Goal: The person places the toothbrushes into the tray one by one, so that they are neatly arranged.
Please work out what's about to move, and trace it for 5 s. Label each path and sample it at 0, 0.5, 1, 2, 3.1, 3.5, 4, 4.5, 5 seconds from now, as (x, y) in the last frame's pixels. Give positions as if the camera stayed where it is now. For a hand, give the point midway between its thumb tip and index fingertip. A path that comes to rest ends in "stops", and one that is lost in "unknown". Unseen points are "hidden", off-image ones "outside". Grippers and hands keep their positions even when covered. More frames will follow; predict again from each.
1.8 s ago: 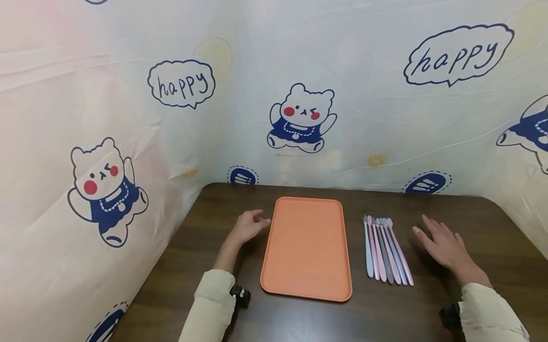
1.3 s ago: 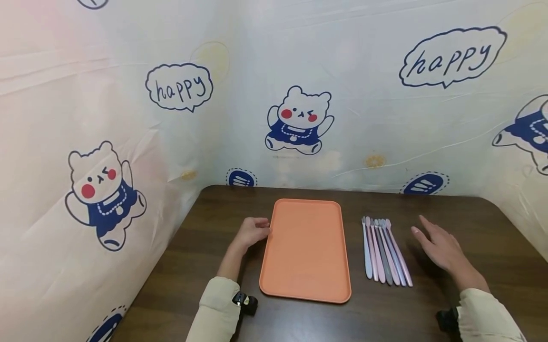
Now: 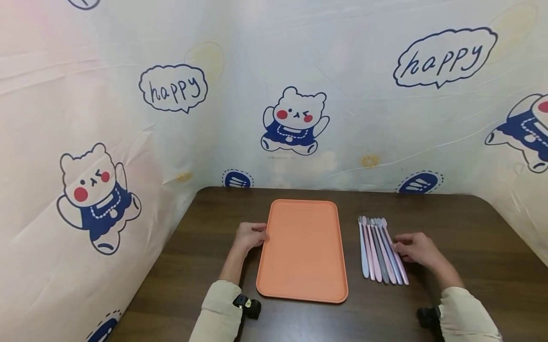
pink toothbrush: (395, 251) (394, 251) (395, 250) (396, 249) (393, 245) (388, 243) (379, 241) (370, 239) (364, 239)
right hand: (388, 243) (387, 249) (387, 249) (388, 248) (385, 242) (380, 239) (373, 237) (362, 236) (357, 236)

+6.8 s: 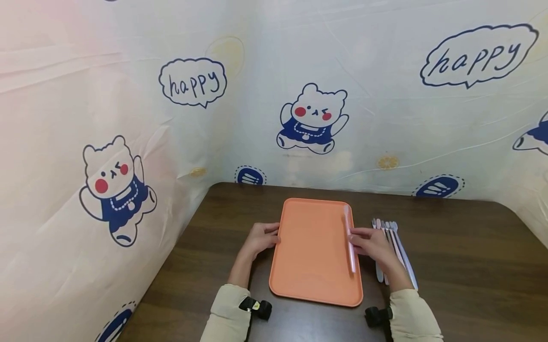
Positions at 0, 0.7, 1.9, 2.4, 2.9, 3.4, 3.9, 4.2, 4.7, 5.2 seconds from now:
pink toothbrush: (349, 238) (332, 236) (313, 239) (308, 240) (301, 237) stops
right hand: (342, 234) (324, 233) (304, 237) (299, 237) (293, 236) (292, 237) (295, 237) (299, 235) (310, 234) (319, 232)

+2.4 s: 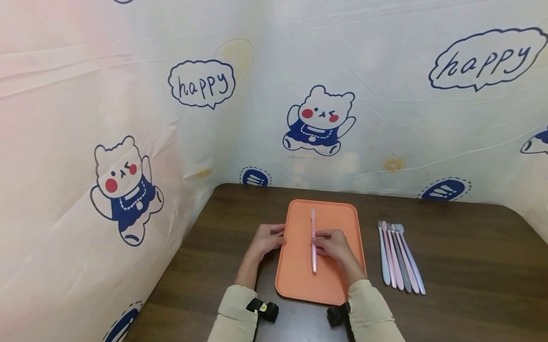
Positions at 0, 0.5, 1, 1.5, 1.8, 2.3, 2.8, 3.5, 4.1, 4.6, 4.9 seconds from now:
right hand: (305, 238) (299, 237) (298, 239) (301, 238) (305, 237) (317, 235) (326, 234) (338, 233) (355, 233) (366, 234) (364, 233)

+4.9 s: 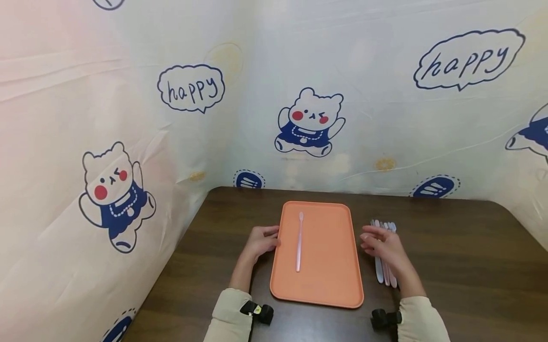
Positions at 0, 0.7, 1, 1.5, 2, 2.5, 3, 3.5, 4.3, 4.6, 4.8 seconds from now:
lavender-blue toothbrush: (404, 256) (404, 256) (404, 256) (404, 256) (405, 255) (405, 254) (404, 255) (405, 254) (406, 248) (403, 245) (399, 244)
right hand: (356, 232) (387, 232) (398, 238) (402, 247) (399, 253) (399, 253) (396, 253) (398, 251) (399, 245) (394, 243) (389, 241)

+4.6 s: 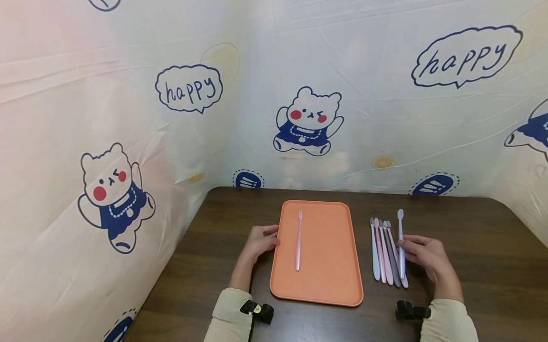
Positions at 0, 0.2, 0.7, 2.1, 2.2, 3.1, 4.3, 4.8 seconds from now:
lavender-blue toothbrush: (402, 243) (398, 242) (385, 238) (368, 237) (366, 236) (358, 236) (347, 237) (344, 237)
right hand: (393, 241) (388, 240) (373, 237) (359, 235) (357, 234) (349, 234) (339, 234) (337, 233)

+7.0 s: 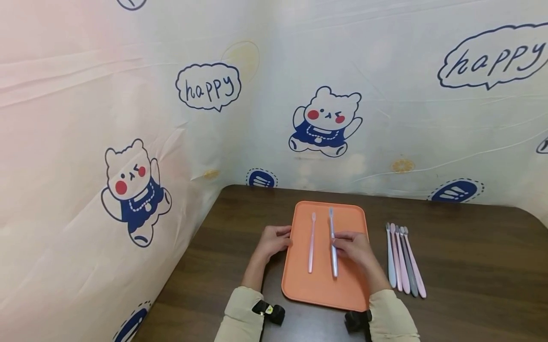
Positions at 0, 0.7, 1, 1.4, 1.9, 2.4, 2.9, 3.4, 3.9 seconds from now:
lavender-blue toothbrush: (333, 242) (326, 243) (321, 242) (319, 242) stops
right hand: (325, 240) (318, 240) (313, 239) (312, 240) (309, 240) (310, 241) (316, 239) (326, 240) (334, 239)

